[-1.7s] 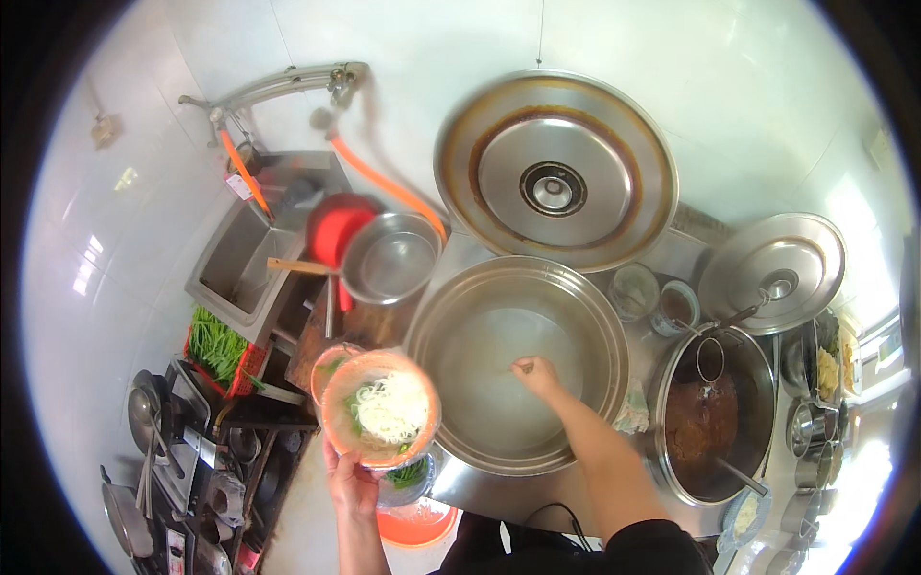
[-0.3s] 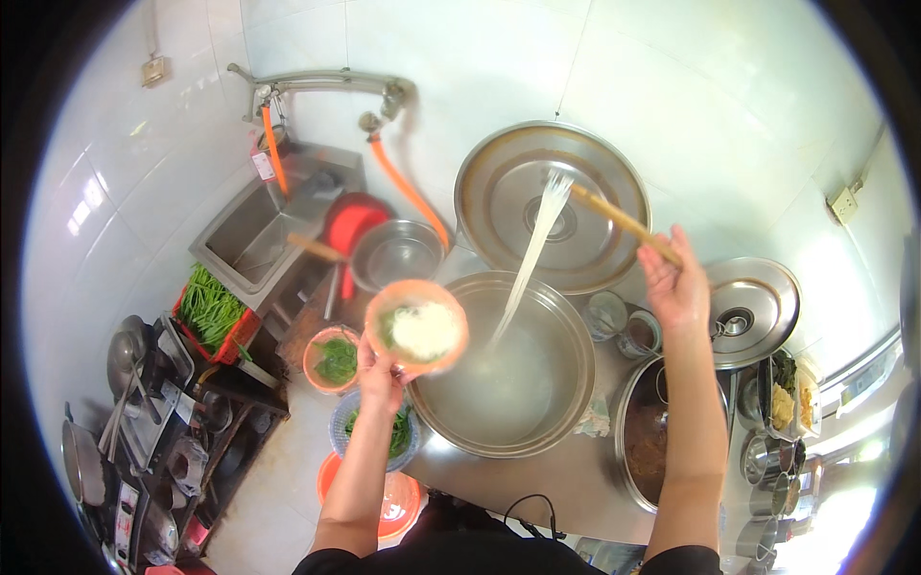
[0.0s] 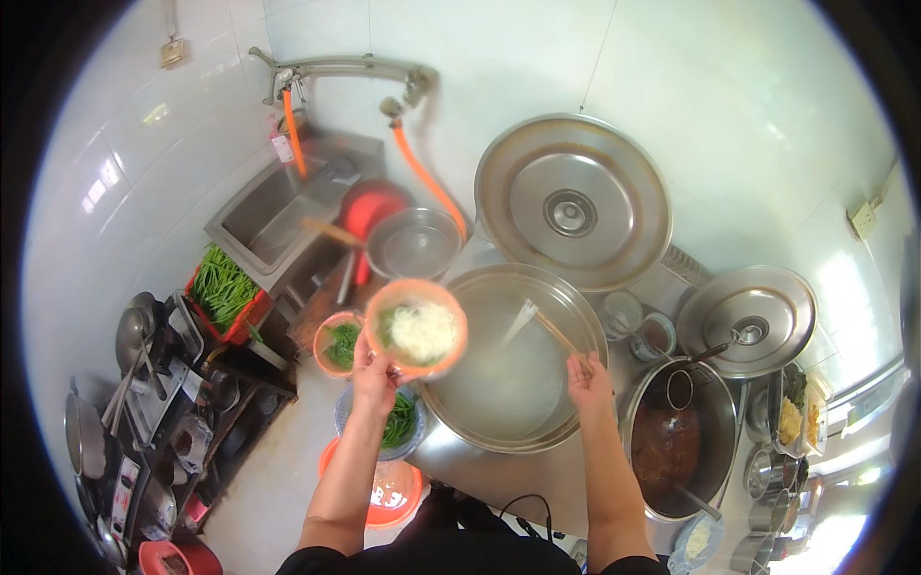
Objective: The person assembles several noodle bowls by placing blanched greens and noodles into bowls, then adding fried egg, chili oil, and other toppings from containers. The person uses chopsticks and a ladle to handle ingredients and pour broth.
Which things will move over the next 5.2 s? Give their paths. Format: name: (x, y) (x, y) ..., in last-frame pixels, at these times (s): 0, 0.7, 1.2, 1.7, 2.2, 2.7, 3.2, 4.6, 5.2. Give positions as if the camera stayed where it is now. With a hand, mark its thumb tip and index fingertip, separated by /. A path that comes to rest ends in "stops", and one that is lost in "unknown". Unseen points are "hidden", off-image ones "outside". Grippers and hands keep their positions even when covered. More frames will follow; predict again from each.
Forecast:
orange plastic bowl with greens: (416, 328) (458, 319) (495, 344) (485, 352) (472, 354) (486, 367) (474, 356) outside (727, 557)
long wooden chopsticks: (558, 335) (751, 86) (605, 314) (563, 389) (629, 303) (579, 346) (567, 411) outside outside
bunch of white noodles: (520, 322) (611, 155) (508, 318) (490, 355) (532, 302) (486, 359) (481, 359) outside (725, 560)
left hand: (394, 352)/(375, 322) (439, 334)/(432, 308) (473, 359)/(460, 331) (452, 373)/(444, 342) (443, 375)/(435, 346) (457, 386)/(447, 349) (436, 380)/(424, 344) (701, 570)/(712, 552) outside
right hand: (594, 353)/(592, 347) (807, 159)/(794, 138) (647, 303)/(640, 293) (580, 387)/(578, 382) (689, 328)/(676, 310) (619, 340)/(607, 335) (580, 425)/(578, 420) outside outside

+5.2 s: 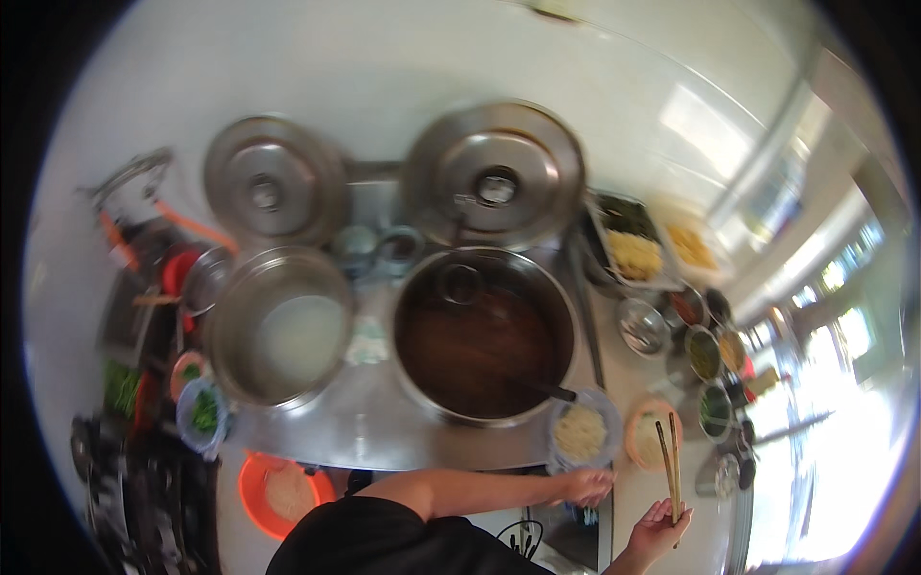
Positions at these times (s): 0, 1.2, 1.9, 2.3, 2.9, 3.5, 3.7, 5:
blue plastic bowl with greens: (202, 414) (202, 414) (205, 419) (190, 424) (196, 331) (283, 340) (274, 336) (251, 355)
long wooden chopsticks: (671, 467) (296, 345) (313, 334) (302, 329) (283, 240) (263, 255) (278, 309) (201, 230)
bunch of white noodles: hidden hidden (296, 335) (282, 325) (265, 254) (251, 280) (258, 339) (260, 360)
left hand: (604, 487)/(611, 476) (210, 488)/(227, 488) (204, 454)/(196, 439) (189, 461)/(179, 444) (188, 356)/(177, 337) (264, 351)/(258, 334) (256, 355)/(248, 334) (234, 368)/(225, 345)
right hand: (694, 513)/(682, 506) (293, 342)/(298, 344) (329, 328)/(328, 326) (319, 331)/(316, 330) (302, 239)/(305, 235) (276, 239)/(285, 235) (288, 286)/(295, 283) (227, 206)/(226, 204)

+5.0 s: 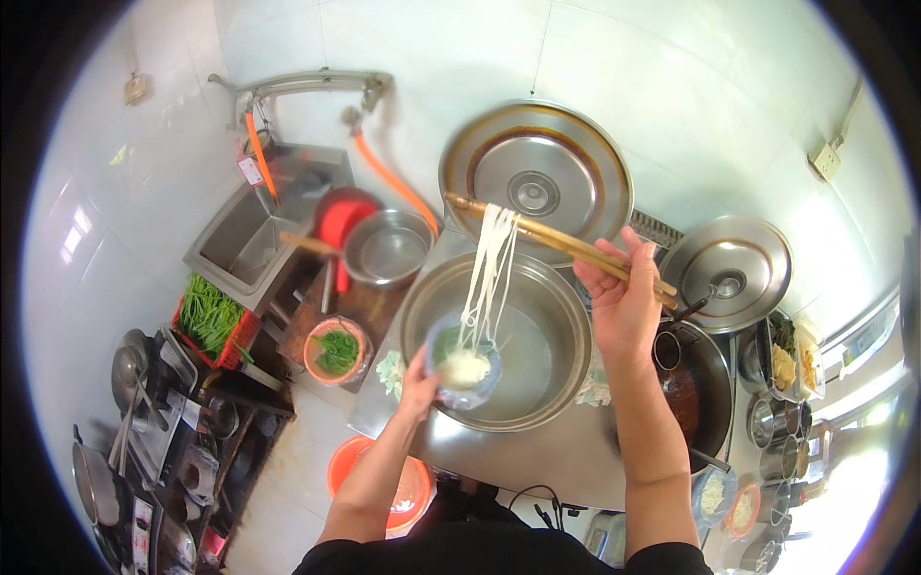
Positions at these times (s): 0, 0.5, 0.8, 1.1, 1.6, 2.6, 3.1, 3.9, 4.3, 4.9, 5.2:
blue plastic bowl with greens: (463, 362) (459, 361) (452, 365) (454, 364) (381, 409) (379, 407) (379, 407) (383, 413) (366, 383) (386, 344) (362, 389)
long wooden chopsticks: (561, 244) (567, 358) (547, 360) (540, 366) (521, 346) (493, 345) (516, 311) (575, 202) (517, 336) (549, 312) (489, 366)
bunch of white noodles: (465, 368) (464, 362) (460, 367) (463, 368) (387, 408) (385, 409) (385, 409) (388, 414) (372, 383) (392, 346) (367, 389)
left hand: (443, 374)/(431, 343) (429, 382)/(419, 348) (417, 384)/(409, 350) (422, 388)/(414, 355) (352, 431)/(340, 404) (379, 460)/(384, 455) (356, 450)/(353, 440) (349, 430)/(346, 400) (337, 414)/(325, 379) (358, 378)/(344, 343) (334, 420)/(316, 389)
right hand: (643, 253)/(617, 238) (583, 356)/(579, 354) (584, 366)/(568, 367) (590, 357)/(575, 360) (529, 343)/(529, 345) (515, 341)/(514, 343) (545, 325)/(543, 321) (625, 236)/(619, 225) (555, 340)/(549, 340) (565, 314)/(562, 307) (489, 369)/(485, 365)

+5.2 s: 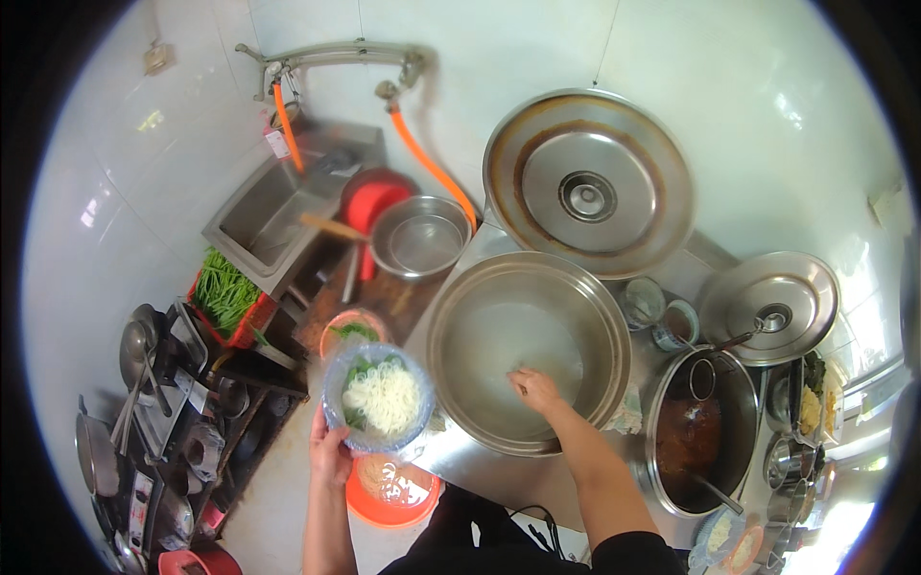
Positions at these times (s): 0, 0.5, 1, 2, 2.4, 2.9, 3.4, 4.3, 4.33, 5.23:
blue plastic bowl with greens: (378, 398) (366, 413) (426, 335) (500, 361) (489, 365) (517, 370) (571, 400) (610, 482) stops
long wooden chopsticks: (518, 378) (544, 343) (632, 243) (586, 415) (611, 381) (700, 323) (602, 478) (590, 363) (577, 355) (535, 368)
bunch of white noodles: (384, 398) (373, 412) (429, 339) (506, 363) (499, 367) (520, 372) (573, 400) (610, 483) stops
left hand: (345, 430)/(328, 394) (338, 451)/(322, 417) (399, 363)/(386, 324) (471, 379)/(466, 342) (448, 387)/(445, 351) (480, 390)/(475, 355) (526, 421)/(527, 379) (464, 445)/(471, 430) (423, 427)/(428, 415) (338, 371)/(335, 362)
right hand: (518, 381)/(514, 377) (563, 356)/(560, 352) (676, 266)/(670, 254) (590, 416)/(589, 406) (640, 399)/(643, 383) (757, 366)/(758, 331) (606, 480)/(607, 473) (615, 366)/(612, 367) (595, 352)/(594, 354) (537, 382)/(531, 376)

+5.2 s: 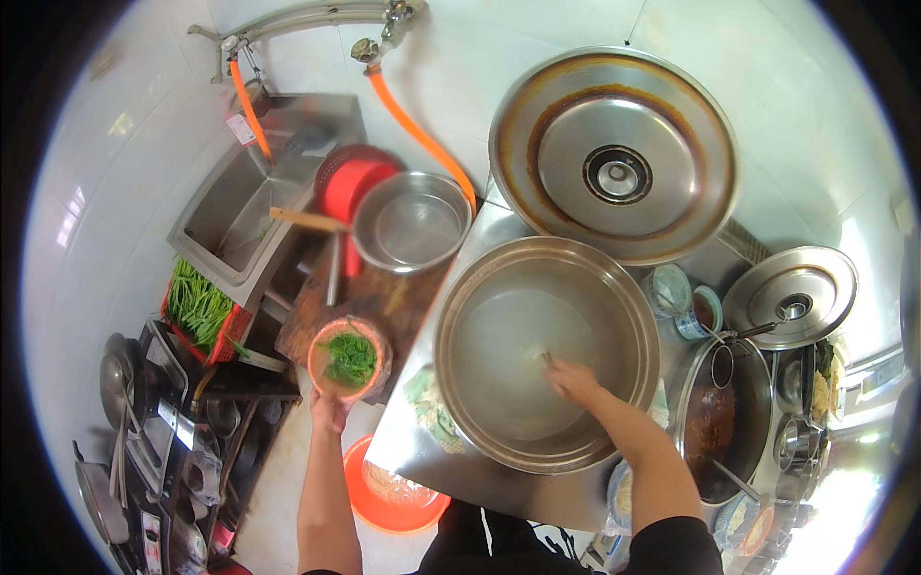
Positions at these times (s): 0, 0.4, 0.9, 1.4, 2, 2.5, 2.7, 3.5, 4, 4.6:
orange plastic bowl with greens: (347, 359) (331, 408) (336, 426) (387, 359) (531, 348) (525, 371) (513, 377) (522, 386) (515, 393) (460, 400)
long wooden chopsticks: (551, 364) (540, 347) (512, 349) (590, 316) (724, 281) (653, 419) (600, 425) (604, 459) (628, 423) (565, 431)
bunch of white noodles: hidden hidden (465, 333) (521, 313) (628, 281) (522, 376) (512, 381) (519, 395) (516, 398) (457, 405)
left hand: (332, 386)/(326, 374) (311, 444)/(300, 420) (314, 470)/(296, 440) (362, 410)/(335, 368) (509, 370)/(501, 330) (498, 405)/(489, 363) (480, 417)/(465, 367) (491, 421)/(479, 377) (479, 426)/(462, 383) (426, 436)/(411, 397)
right hand: (554, 379)/(547, 373) (555, 336)/(550, 335) (535, 348)/(528, 348) (621, 329)/(620, 319) (776, 315)/(763, 290) (660, 422)/(658, 410) (601, 425)/(600, 415) (632, 447)/(623, 443) (642, 432)/(639, 433) (588, 436)/(579, 432)

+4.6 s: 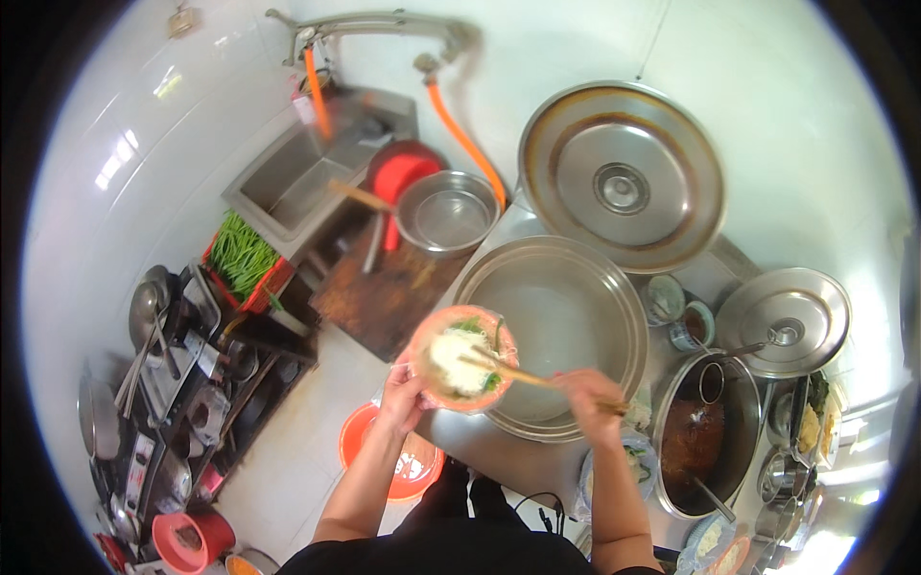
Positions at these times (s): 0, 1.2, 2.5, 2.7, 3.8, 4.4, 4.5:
orange plastic bowl with greens: (463, 358) (411, 386) (412, 393) (411, 394) (408, 374) (407, 391) (409, 391)
long wooden chopsticks: (544, 382) (576, 341) (574, 334) (539, 363) (583, 344) (536, 385) (554, 383)
bunch of white noodles: (460, 358) (415, 383) (415, 390) (414, 390) (411, 373) (410, 389) (412, 389)
left hand: (429, 379)/(423, 346) (380, 411)/(372, 380) (384, 411)/(377, 390) (383, 412)/(375, 390) (377, 403)/(366, 374) (379, 418)/(372, 393) (380, 417)/(372, 393)
right hand: (562, 389)/(556, 385) (568, 331)/(570, 333) (584, 332)/(578, 335) (548, 349)/(549, 352) (592, 337)/(591, 341) (527, 400)/(531, 401) (546, 390)/(550, 389)

